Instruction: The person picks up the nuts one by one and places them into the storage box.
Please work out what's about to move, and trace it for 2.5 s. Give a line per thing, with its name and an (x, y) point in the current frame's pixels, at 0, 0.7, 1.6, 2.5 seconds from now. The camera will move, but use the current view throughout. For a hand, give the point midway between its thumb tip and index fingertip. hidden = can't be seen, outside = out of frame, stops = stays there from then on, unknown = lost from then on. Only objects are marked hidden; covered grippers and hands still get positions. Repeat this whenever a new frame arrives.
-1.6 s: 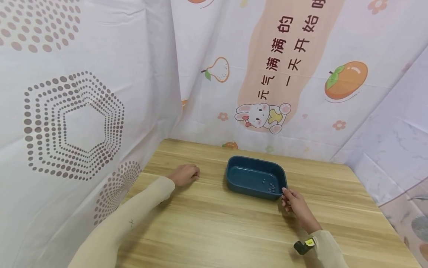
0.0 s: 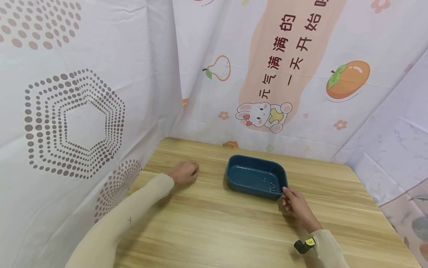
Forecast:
small metal nut: (197, 174) (206, 169) (225, 166) (240, 170)
left hand: (194, 175) (205, 170) (223, 167) (239, 171)

